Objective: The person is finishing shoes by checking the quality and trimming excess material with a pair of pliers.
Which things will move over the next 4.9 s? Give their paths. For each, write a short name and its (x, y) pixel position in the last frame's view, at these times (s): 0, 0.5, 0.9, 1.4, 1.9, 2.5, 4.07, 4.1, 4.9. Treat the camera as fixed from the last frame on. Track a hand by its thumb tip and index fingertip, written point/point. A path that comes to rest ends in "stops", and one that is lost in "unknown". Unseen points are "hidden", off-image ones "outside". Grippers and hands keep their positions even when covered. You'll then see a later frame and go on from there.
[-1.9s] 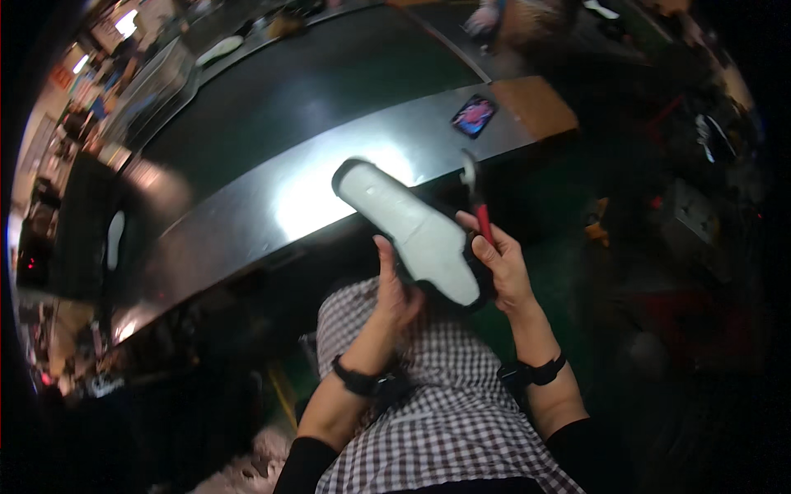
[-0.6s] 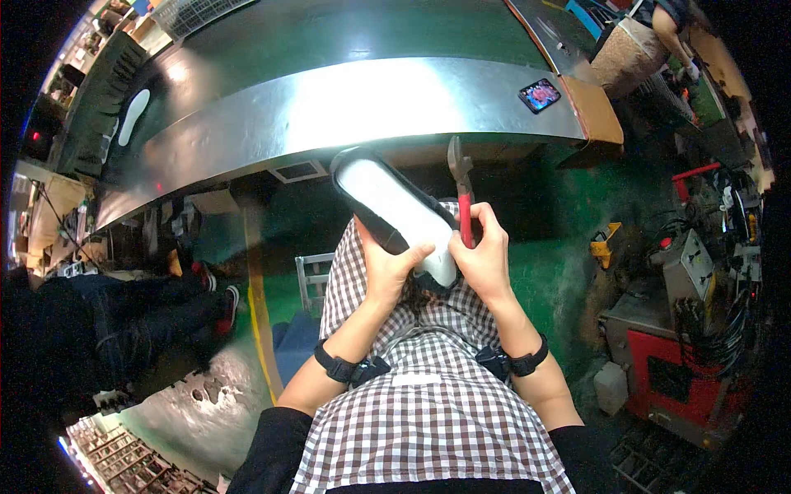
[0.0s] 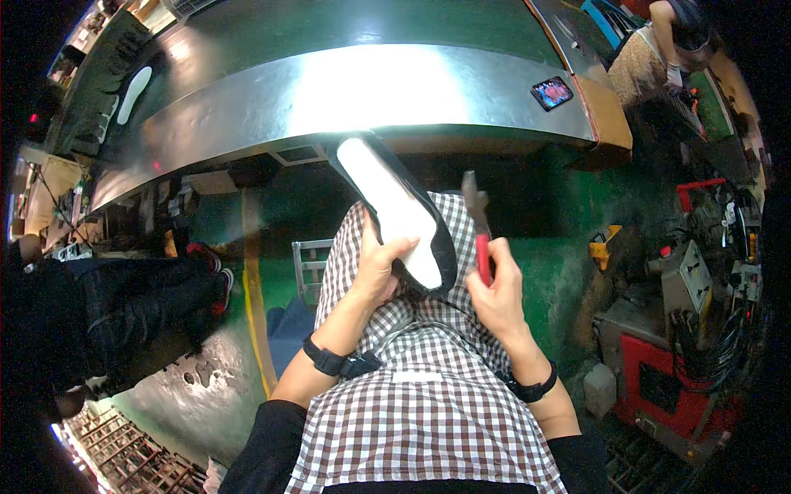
red-handled pliers: (481, 232) (491, 216) (475, 203) (469, 203) (477, 262) (466, 253) (472, 267) stops
black shoe with white insole: (393, 212) (376, 210) (388, 220) (391, 222) (398, 227) (401, 228) (416, 239) stops
left hand: (414, 239)/(390, 196) (415, 236)/(365, 197) (379, 263)/(372, 239) (433, 198)/(428, 195) (428, 204)/(425, 185) (408, 249)/(438, 184) (412, 264)/(448, 199) stops
right hand: (474, 269)/(481, 258) (466, 246)/(476, 241) (448, 248)/(476, 229) (454, 243)/(476, 227) (480, 320)/(447, 279) (465, 270)/(450, 286) (461, 289)/(455, 294) (462, 289)/(455, 293) (455, 289)/(455, 297)

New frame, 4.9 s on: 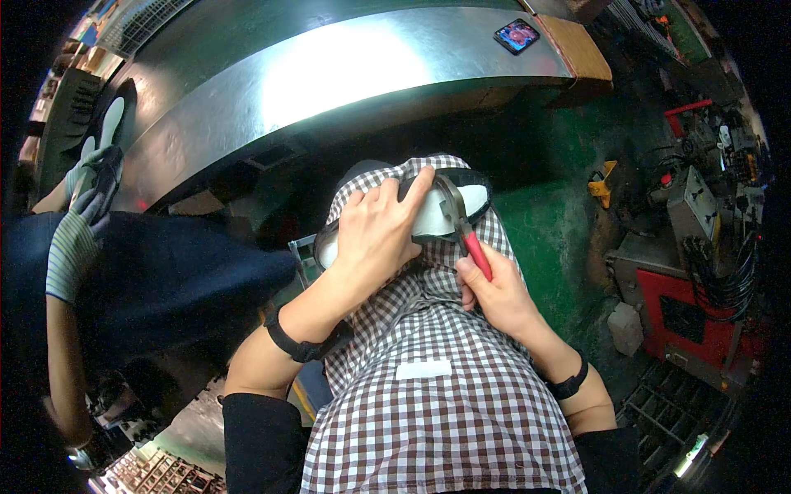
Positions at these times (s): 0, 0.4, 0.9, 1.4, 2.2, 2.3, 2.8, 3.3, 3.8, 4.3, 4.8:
red-handled pliers: (468, 235) (466, 242) (470, 241) (479, 216) (485, 194) (475, 209) (510, 203) (487, 196) (569, 238) (512, 236) (526, 246)
black shoe with white insole: (404, 217) (405, 213) (409, 215) (414, 200) (415, 216) (412, 217) (414, 214) (411, 201) (522, 45) (601, 8) hidden
left hand: (406, 244)/(428, 166) (405, 233)/(437, 165) (408, 230)/(453, 168) (417, 223)/(454, 155) (410, 233)/(449, 163) (409, 233)/(449, 165) (411, 234)/(446, 162) (406, 226)/(419, 158) (519, 77)/(498, 22) (622, 43)/outside (296, 29)/outside
right hand: (456, 260)/(458, 268) (448, 261)/(455, 263) (456, 258)/(458, 273) (483, 251)/(495, 244) (476, 216)/(463, 224) (463, 227)/(457, 233) (479, 224)/(481, 224) (477, 221)/(474, 216) (558, 236)/(552, 242) (490, 257)/(498, 256) (505, 271)/(508, 261)

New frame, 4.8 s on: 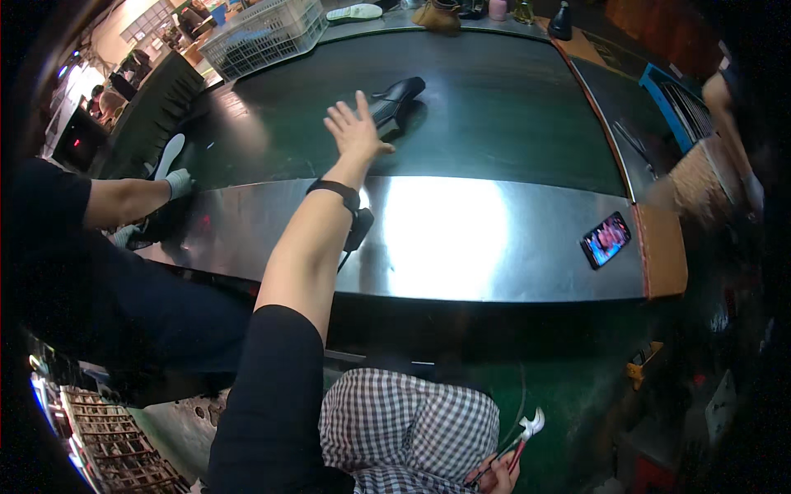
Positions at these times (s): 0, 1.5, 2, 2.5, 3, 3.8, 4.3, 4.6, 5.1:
red-handled pliers: (520, 447) (459, 432) outside (489, 488) (456, 474) (465, 483) (464, 480) stops
black shoe with white insole: (391, 105) (427, 411) (435, 473) (438, 410) (445, 410) (453, 417) stops
left hand: (391, 151)/(357, 92) (430, 470)/(395, 392) outside/(403, 473) (421, 433)/(434, 412) (434, 428)/(447, 408) (437, 450)/(445, 408) (441, 439)/(454, 410) stops
right hand: (491, 463)/(499, 453) (429, 457)/(451, 448) outside outside outside/(430, 474) outside/(441, 493) outside/(441, 489) outside/(443, 487) (451, 493)/(443, 484)

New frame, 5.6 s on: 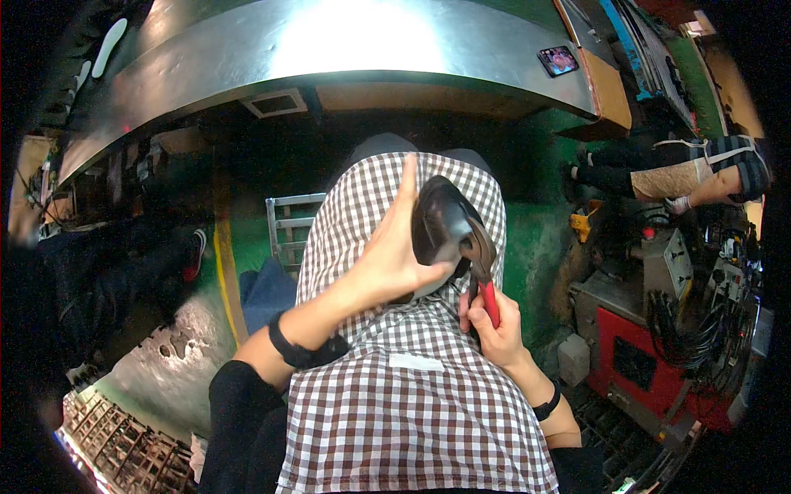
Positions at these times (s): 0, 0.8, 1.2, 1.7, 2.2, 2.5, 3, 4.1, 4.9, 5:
red-handled pliers: (484, 282) (503, 336) (495, 317) (495, 314) (487, 321) (503, 346) (497, 335) (534, 238) (629, 113) (613, 95)
black shoe with white insole: (440, 232) (452, 280) (434, 251) (433, 246) (434, 266) (445, 292) (443, 280) (706, 260) (671, 83) (656, 71)
left hand: (442, 267)/(407, 160) (459, 309)/(424, 226) (440, 289)/(430, 218) (440, 284)/(422, 210) (445, 302)/(392, 212) (452, 319)/(403, 232) (448, 314)/(422, 240) (453, 209)/(436, 156) (347, 174)/(338, 132) (352, 176)/(330, 135)
right hand: (467, 305)/(467, 311) (458, 324)/(458, 308) (480, 352)/(457, 343) (481, 349)/(460, 329) (455, 336)/(460, 326) (458, 346)/(458, 313) (468, 340)/(463, 333) (499, 256)/(515, 217) (610, 93)/(618, 98) (595, 80)/(609, 90)

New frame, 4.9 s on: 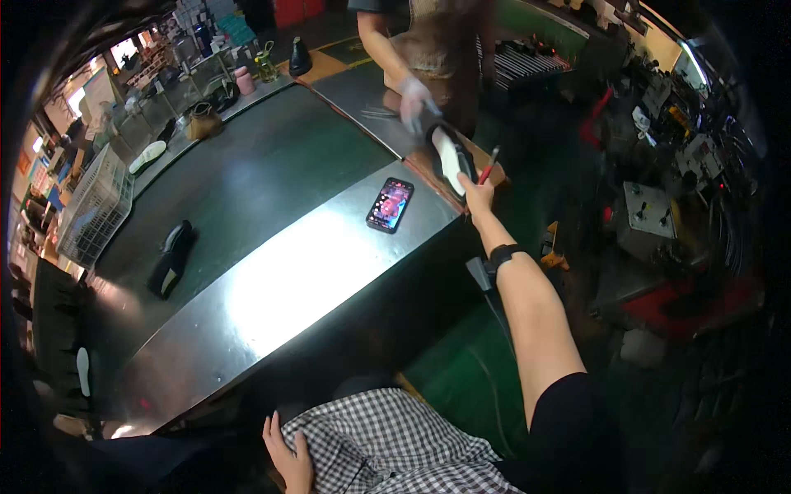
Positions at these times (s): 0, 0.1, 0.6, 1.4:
red-handled pliers: (487, 170) (464, 167) (490, 306) (401, 395)
black shoe with white insole: (450, 158) (434, 157) (497, 49) (497, 49)
right hand: (455, 176)/(469, 166) (438, 174)/(459, 164) (473, 321)/(474, 306) (397, 412)/(399, 400)

